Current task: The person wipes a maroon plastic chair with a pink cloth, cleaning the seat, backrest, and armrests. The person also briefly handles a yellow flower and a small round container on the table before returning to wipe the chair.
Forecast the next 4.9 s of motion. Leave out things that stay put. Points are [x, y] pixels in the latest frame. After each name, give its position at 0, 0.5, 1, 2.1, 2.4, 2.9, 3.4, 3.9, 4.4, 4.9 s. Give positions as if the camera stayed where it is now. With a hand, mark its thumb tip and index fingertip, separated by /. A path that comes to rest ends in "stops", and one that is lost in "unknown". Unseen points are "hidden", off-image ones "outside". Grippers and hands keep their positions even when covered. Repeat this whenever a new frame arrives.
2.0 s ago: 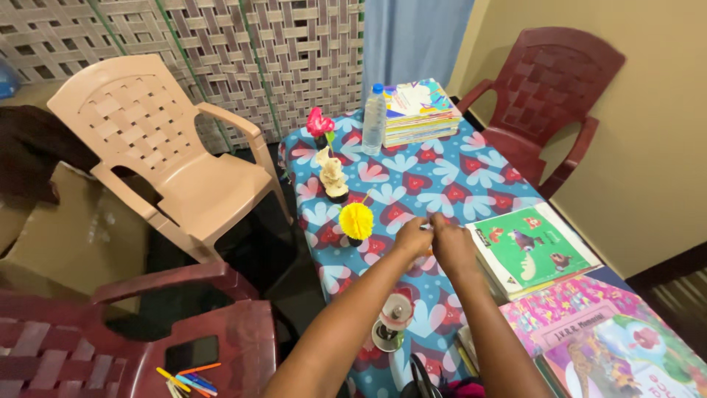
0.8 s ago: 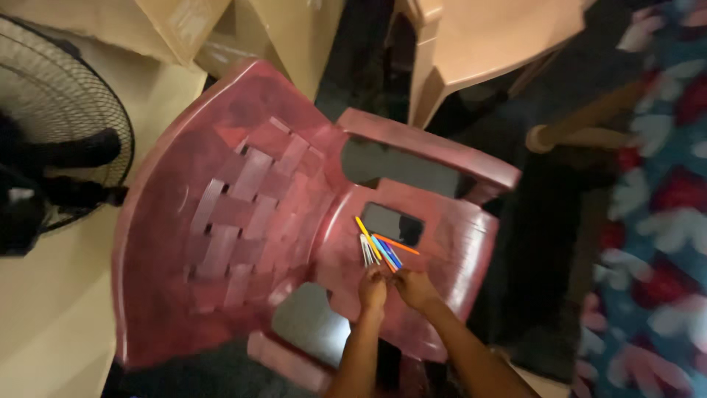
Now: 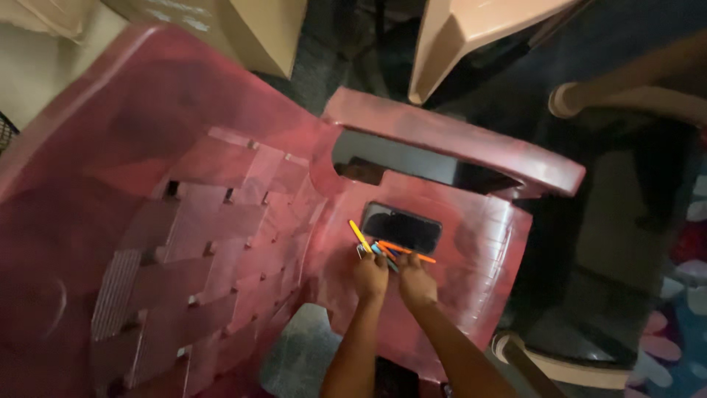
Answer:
light blue pen: [379, 253] [398, 271] hidden hidden hidden hidden hidden hidden hidden hidden
yellow pen: [359, 235] [359, 235] [359, 235] [359, 235] [359, 235] [359, 235] [368, 213] [364, 212] [594, 258] hidden
left hand: [383, 254]/[377, 258] [396, 270]/[390, 273] outside outside outside [417, 273]/[424, 278] [376, 222]/[364, 219] [375, 219]/[364, 220] [543, 257]/[536, 252] unknown
right hand: [405, 275]/[404, 257] [414, 290]/[413, 279] outside outside unknown

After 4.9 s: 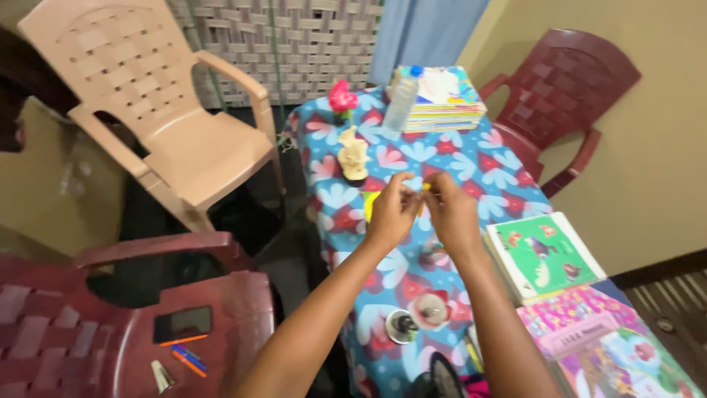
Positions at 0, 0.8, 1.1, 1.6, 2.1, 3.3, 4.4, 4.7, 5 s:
orange capped pen: [189, 365] [189, 365] [189, 365] [189, 365] [214, 362] [497, 213] hidden hidden hidden
left hand: [421, 197]/[414, 181] [454, 226]/[452, 213] [385, 222]/[385, 211] [230, 363]/[230, 361] [236, 371]/[236, 374] [482, 204]/[486, 195] [393, 219]/[399, 217] [274, 305]/[279, 302] [227, 369]/[227, 366]
right hand: [424, 192]/[430, 182] [456, 236]/[457, 233] [400, 192]/[398, 187] [224, 347]/[221, 345] [236, 380]/[234, 375] [498, 209]/[500, 203] [426, 188]/[424, 181] [239, 255]/[238, 248] [221, 339]/[217, 339]

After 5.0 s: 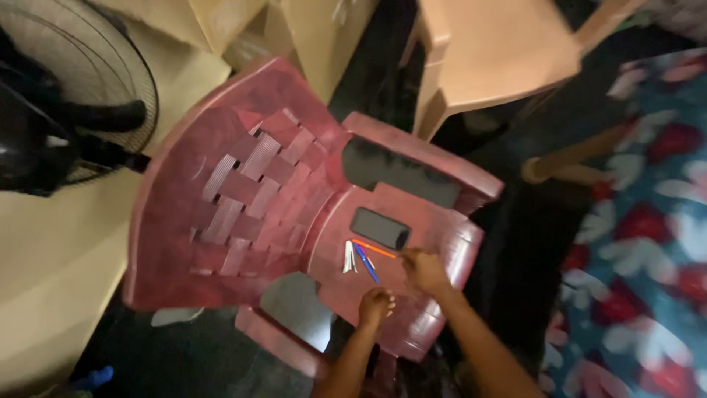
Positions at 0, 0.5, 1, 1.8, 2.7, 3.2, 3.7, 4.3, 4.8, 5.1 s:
dark blue pen: [367, 263] [376, 251] [429, 262] outside hidden hidden hidden hidden hidden hidden
pen with purple cap: [366, 256] [366, 256] [366, 256] [366, 256] [366, 256] [366, 256] [376, 248] [420, 252] outside outside
left hand: [391, 286]/[392, 283] [383, 261]/[380, 266] [428, 270]/[427, 268] outside outside [490, 263]/[487, 248] [380, 256]/[379, 259] [422, 265]/[419, 265] outside outside
right hand: [406, 261]/[401, 255] [388, 276]/[386, 267] [437, 268]/[439, 255] outside outside [477, 244]/[477, 231] [386, 268]/[383, 258] [429, 258]/[432, 249] outside outside

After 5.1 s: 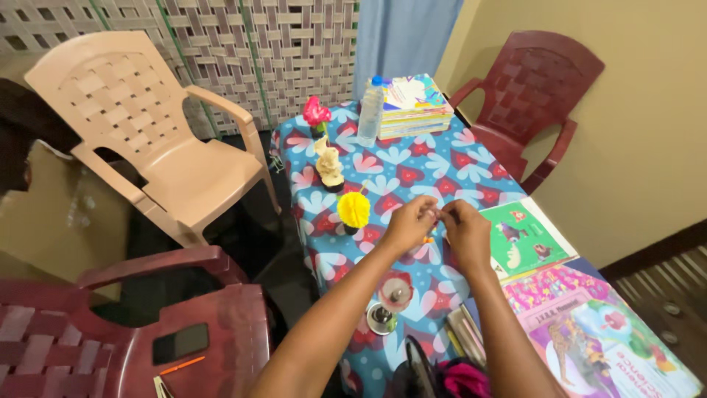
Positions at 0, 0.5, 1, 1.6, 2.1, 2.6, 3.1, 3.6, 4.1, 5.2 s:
pen with purple cap: [437, 212] [421, 220] hidden hidden hidden hidden hidden hidden hidden hidden
slim orange pen: [182, 365] [182, 365] [182, 365] [182, 365] [222, 368] [237, 318] [401, 210] [428, 224] hidden hidden
silver metal compass tool: [162, 387] [162, 387] [162, 387] [162, 387] [162, 387] [162, 387] [162, 387] [162, 387] [162, 387] [200, 378]
left hand: [433, 212]/[437, 202] [421, 226]/[424, 225] [335, 237]/[335, 225] [220, 376]/[228, 374] [232, 371]/[237, 371] [249, 325]/[251, 325] [404, 213]/[403, 194] [427, 232]/[426, 220] [390, 212]/[394, 204] [222, 382]/[219, 392]
right hand: [442, 214]/[446, 212] [424, 228]/[421, 223] [335, 210]/[335, 205] [225, 375]/[223, 372] [242, 369]/[240, 365] [242, 317]/[241, 306] [411, 209]/[408, 198] [432, 230]/[429, 223] [409, 192]/[408, 187] [229, 391]/[220, 387]

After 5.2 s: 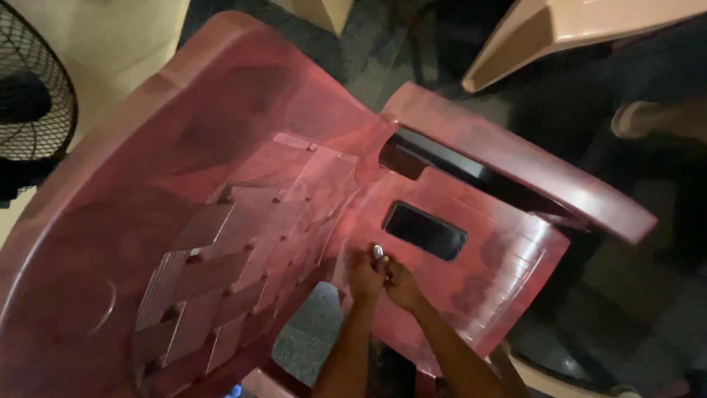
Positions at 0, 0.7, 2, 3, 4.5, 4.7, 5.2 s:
silver metal compass tool: [378, 254] outside outside hidden hidden hidden hidden
black smartphone: [424, 230] [424, 230] [424, 230] [424, 230] [428, 247] [466, 289] outside
left hand: [385, 260]/[374, 261] outside outside outside [414, 236]/[406, 232] [441, 255]/[437, 248] outside
right hand: [387, 279]/[381, 265] outside outside outside [451, 280]/[445, 239] [481, 337]/[497, 279] outside

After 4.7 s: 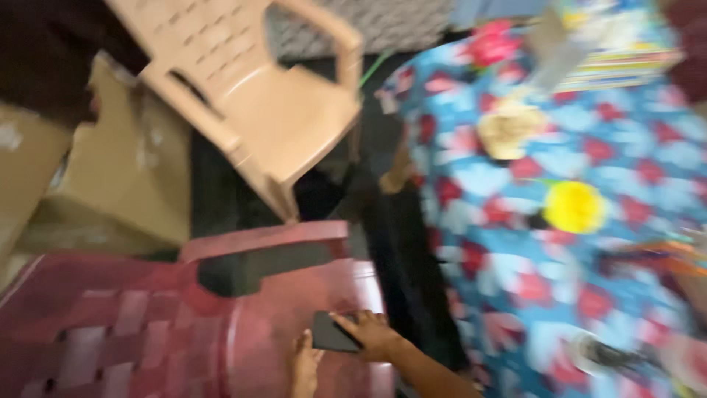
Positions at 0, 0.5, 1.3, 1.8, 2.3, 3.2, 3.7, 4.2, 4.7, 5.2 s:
black smartphone: [337, 333] [521, 312] outside outside outside outside [702, 187] [667, 220] outside outside
left hand: [306, 326]/[306, 324] [456, 273]/[451, 262] outside outside outside outside outside/[704, 228] outside outside/[693, 252] outside
right hand: [356, 354]/[330, 311] [540, 364]/[537, 297] outside outside outside outside [681, 210]/[657, 168] [656, 234]/[622, 202] [706, 209]/[694, 179] outside

